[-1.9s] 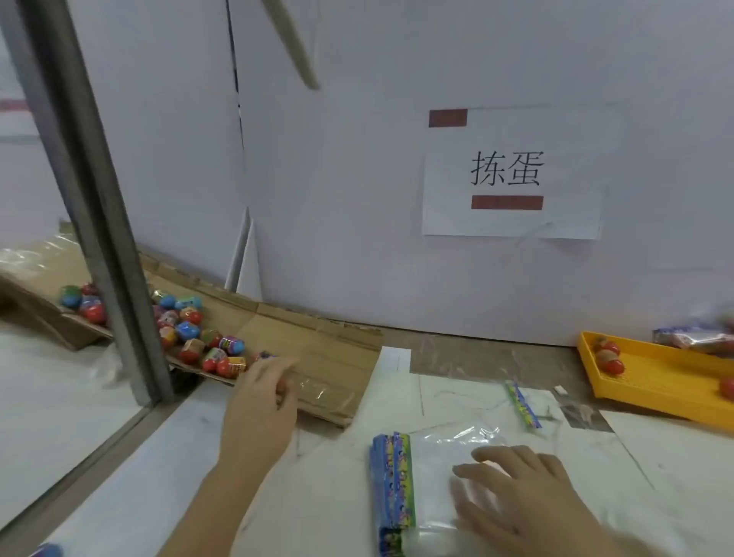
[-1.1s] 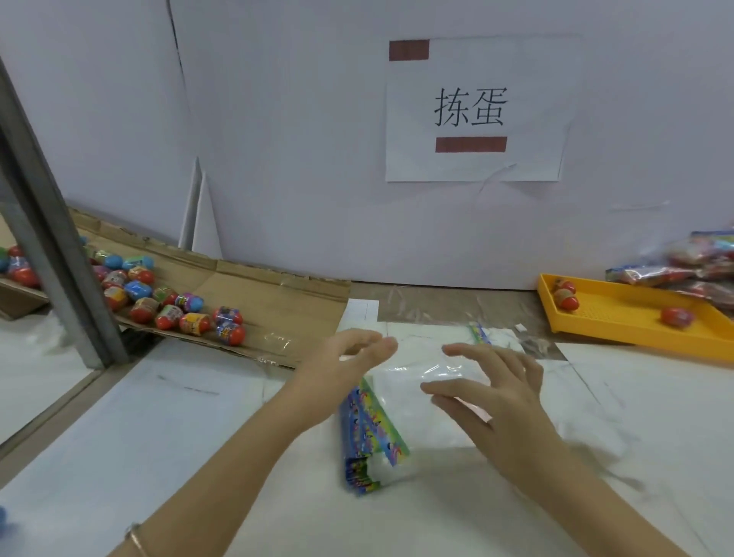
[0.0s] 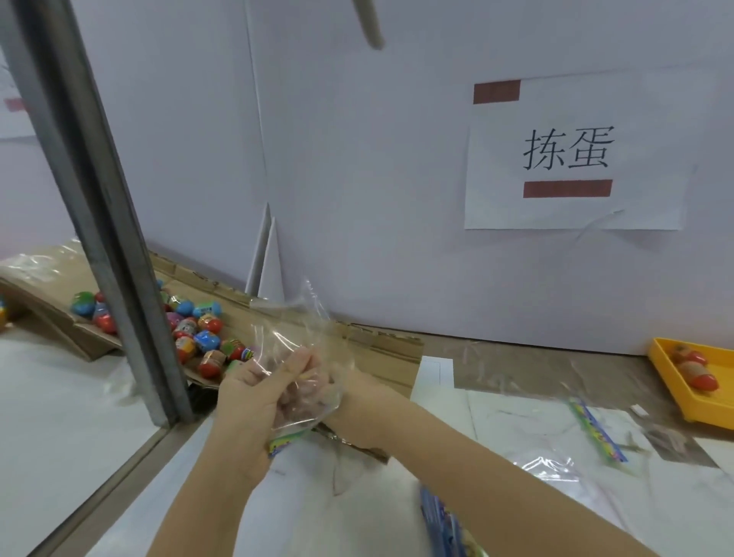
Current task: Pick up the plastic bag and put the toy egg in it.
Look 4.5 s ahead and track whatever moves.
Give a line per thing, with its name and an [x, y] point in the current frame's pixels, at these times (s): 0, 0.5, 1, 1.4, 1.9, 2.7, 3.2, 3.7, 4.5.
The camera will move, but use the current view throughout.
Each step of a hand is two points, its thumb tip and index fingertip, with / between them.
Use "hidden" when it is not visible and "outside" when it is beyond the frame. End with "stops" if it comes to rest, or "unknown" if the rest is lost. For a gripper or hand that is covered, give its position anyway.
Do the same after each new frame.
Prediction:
clear plastic bag with colorful header: [292, 368] [354, 396] [381, 405] [399, 412] [402, 395] [436, 524] [413, 467] [414, 475] [413, 421]
red toy egg with gold wrapper: [357, 361] [422, 344] [479, 359] [443, 358] [450, 354] [497, 425] [491, 353] [427, 395] [441, 385]
red toy egg with blue wrapper: [392, 396] [457, 398] [511, 412] [521, 393] [542, 426] [595, 479] [583, 429] [506, 417] [518, 463]
red toy egg with blue and white wrapper: [378, 425] [422, 432] [465, 456] stops
left hand: [306, 362]/[313, 356] [352, 378]/[345, 358] [386, 393]/[376, 370] [420, 416]/[404, 372] [390, 389]/[383, 367] [421, 431]/[372, 314] [437, 444]/[414, 415] [455, 450]/[435, 393] [461, 445]/[407, 348]

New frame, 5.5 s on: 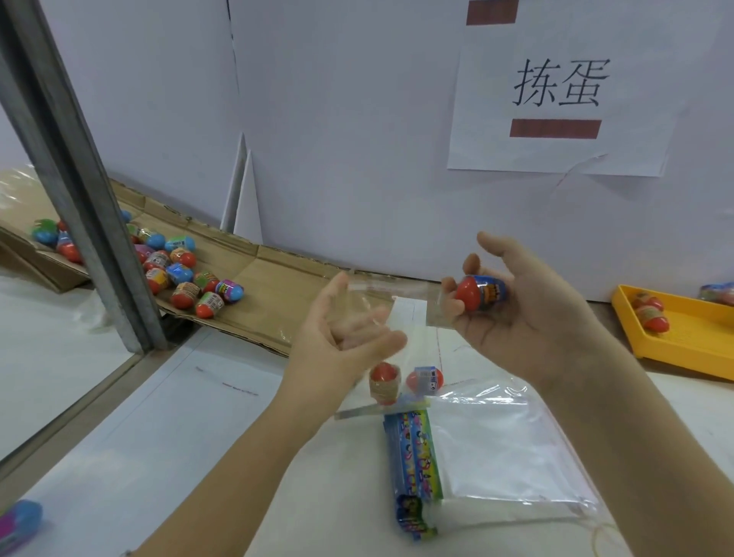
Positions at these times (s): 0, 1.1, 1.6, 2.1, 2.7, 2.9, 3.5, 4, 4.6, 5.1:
clear plastic bag with colorful header: [384, 345] [408, 340] [403, 342] [397, 340] [368, 319] [384, 315] [396, 335] [370, 372] [382, 338] [387, 334]
red toy egg with gold wrapper: [384, 382] [404, 364] [409, 365] [419, 344] [384, 336] [392, 344] [413, 358] [392, 380] [398, 370] [397, 369]
red toy egg with blue wrapper: [479, 293] [420, 294] [406, 341] [392, 341] [357, 334] [363, 338] [376, 355] [367, 391] [371, 380] [355, 361]
red toy egg with blue and white wrapper: [425, 380] [425, 380] [425, 380] [426, 368] [426, 354] [456, 265] [397, 326] [339, 346] [362, 330] [373, 338]
blue toy egg with purple wrapper: [229, 291] [229, 291] [229, 291] [229, 291] [229, 291] [229, 291] [229, 291] [229, 291] [389, 239] [408, 289]
left hand: [403, 346]/[353, 271] [416, 386]/[399, 315] [426, 377]/[405, 304] [426, 372]/[402, 305] [373, 326]/[361, 292] [389, 342]/[367, 288] [417, 359]/[399, 303] [371, 367]/[377, 363] [389, 340]/[385, 339] [400, 355]/[387, 327]
right hand: [470, 236]/[464, 264] [410, 310]/[399, 279] [402, 302]/[383, 307] [395, 321]/[394, 297] [417, 348]/[419, 340] [454, 266]/[458, 246] [401, 289]/[393, 306] [247, 280]/[221, 258] [380, 241]/[388, 222] [409, 294]/[401, 272]

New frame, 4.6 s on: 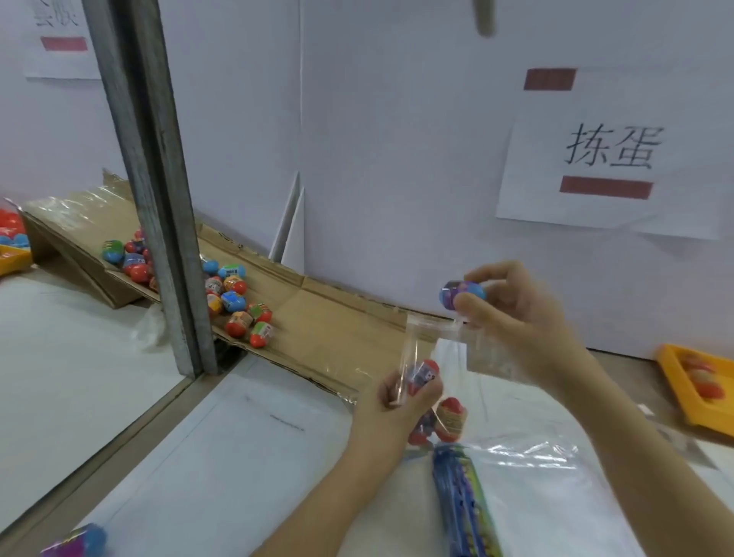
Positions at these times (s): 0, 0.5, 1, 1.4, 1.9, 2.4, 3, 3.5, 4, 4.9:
clear plastic bag with colorful header: [434, 385] [444, 383] [463, 394] [466, 403] [467, 401] [467, 399] [514, 409] [524, 456] [533, 458] [492, 437]
red toy egg with gold wrapper: [450, 419] [454, 420] [468, 427] [465, 429] [475, 442] [483, 437] [537, 443] [547, 500] [545, 507] [514, 474]
red toy egg with blue wrapper: [421, 427] [413, 408] [426, 418] [421, 417] hidden hidden [495, 447] [514, 495] [518, 503] [476, 472]
red toy egg with blue and white wrapper: [422, 378] [445, 392] [466, 399] [459, 401] [474, 406] [471, 395] [529, 413] [551, 459] [541, 463] [504, 433]
blue toy egg with purple wrapper: [462, 295] [477, 344] [486, 353] [486, 379] [492, 384] [492, 399] [532, 404] [544, 453] [553, 457] [510, 418]
left hand: [442, 387]/[434, 385] [459, 407]/[443, 376] [472, 413]/[465, 374] [463, 405]/[454, 373] [474, 410]/[460, 378] [473, 417]/[457, 372] [504, 387]/[509, 372] [510, 408]/[510, 351] [535, 431]/[525, 354] [467, 391]/[446, 338]
right hand: [457, 298]/[460, 278] [478, 350]/[470, 327] [488, 348]/[481, 333] [489, 369]/[483, 365] [476, 375]/[469, 372] [472, 378]/[473, 302] [526, 383]/[511, 383] [516, 359]/[504, 348] [528, 357]/[522, 355] [681, 367]/[673, 371]

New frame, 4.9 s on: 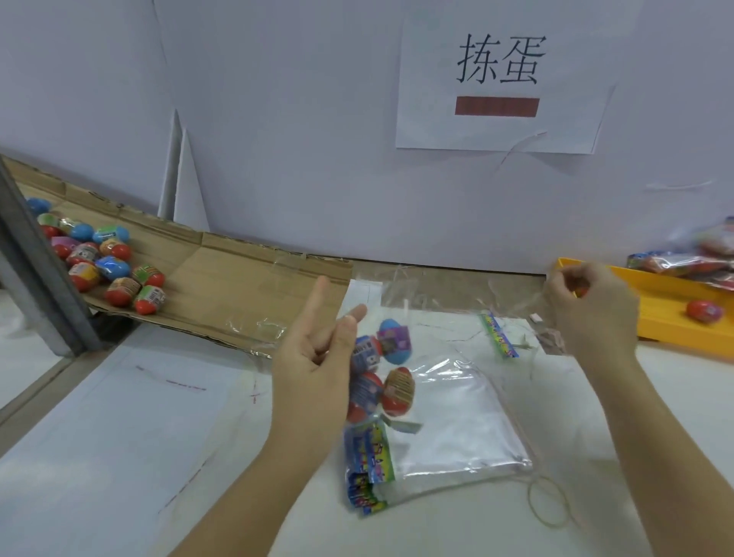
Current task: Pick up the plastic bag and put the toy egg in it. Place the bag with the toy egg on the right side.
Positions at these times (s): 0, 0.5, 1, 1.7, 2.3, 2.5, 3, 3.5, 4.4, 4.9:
clear plastic bag with colorful header: [378, 362] [360, 339] [361, 337] [372, 338] [379, 340] [378, 333] [378, 343] [396, 360] [393, 350] [478, 380]
red toy egg with gold wrapper: [398, 392] [383, 368] [391, 361] [399, 356] [405, 360] [407, 355] [402, 363] [424, 375] [425, 364] [507, 404]
red toy egg with blue wrapper: [362, 396] [350, 378] [359, 376] [363, 366] [365, 368] [368, 362] [360, 365] [378, 383] [383, 381] [458, 391]
red toy egg with blue and white wrapper: [364, 354] [348, 339] [355, 339] [352, 327] [353, 328] [354, 322] [352, 324] [364, 342] [363, 331] [453, 342]
blue toy egg with purple wrapper: [395, 341] [375, 324] [383, 319] [389, 310] [392, 313] [394, 308] [394, 310] [408, 321] [406, 315] [500, 345]
left hand: [353, 322]/[328, 272] [336, 307]/[305, 273] [349, 315]/[343, 294] [324, 302]/[340, 286] [324, 303]/[334, 287] [334, 305]/[346, 288] [336, 314]/[346, 301] [352, 325]/[339, 339] [386, 369]/[340, 339] unknown

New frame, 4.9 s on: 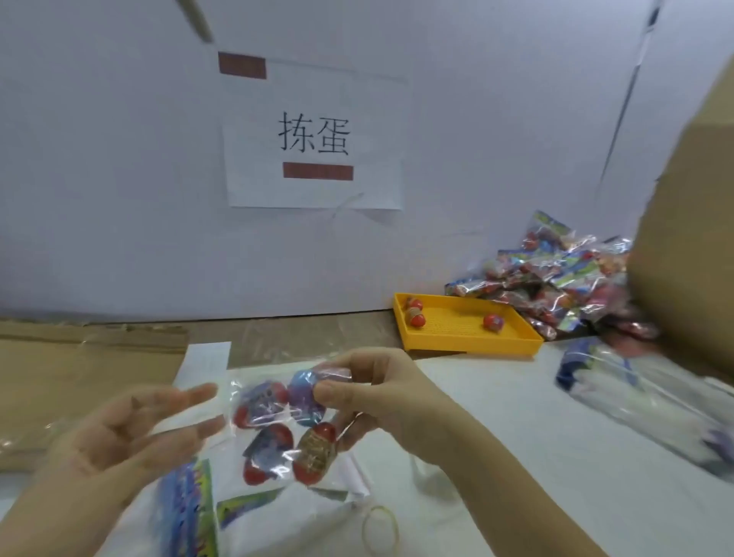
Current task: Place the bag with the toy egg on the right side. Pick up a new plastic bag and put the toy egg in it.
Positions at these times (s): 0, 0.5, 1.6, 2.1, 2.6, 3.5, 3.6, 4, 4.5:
clear plastic bag with colorful header: [281, 500] [281, 500] [179, 466] [157, 454] [142, 394] [183, 525] [182, 541] [177, 469] [172, 455]
red toy egg with blue wrapper: [234, 405] [234, 405] [234, 405] [271, 329] [215, 370] [251, 366] [254, 360] [212, 340] [175, 363]
right hand: [309, 404]/[305, 390] [534, 260]/[531, 250] [239, 379]/[215, 324] [286, 319]/[257, 334] [220, 306]/[198, 389] [217, 398]/[214, 383] [211, 389]/[214, 378] [179, 366]/[189, 333] [168, 375]/[161, 324]

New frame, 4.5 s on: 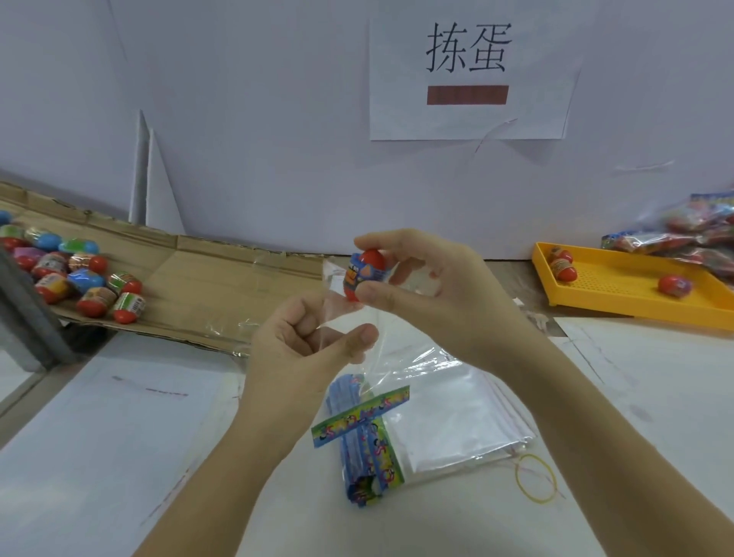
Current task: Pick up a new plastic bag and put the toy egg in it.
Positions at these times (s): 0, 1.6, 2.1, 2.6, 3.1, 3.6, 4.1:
clear plastic bag with colorful header: [365, 356] hidden hidden hidden [321, 313] [355, 328] [358, 319]
red toy egg with blue wrapper: [364, 274] hidden hidden hidden [305, 333] [329, 348] [326, 334]
red toy egg with pink wrapper: hidden hidden hidden hidden [395, 216] [361, 239] [353, 310]
red toy egg with yellow wrapper: [53, 288] [53, 288] [53, 288] [133, 303] [225, 321] stops

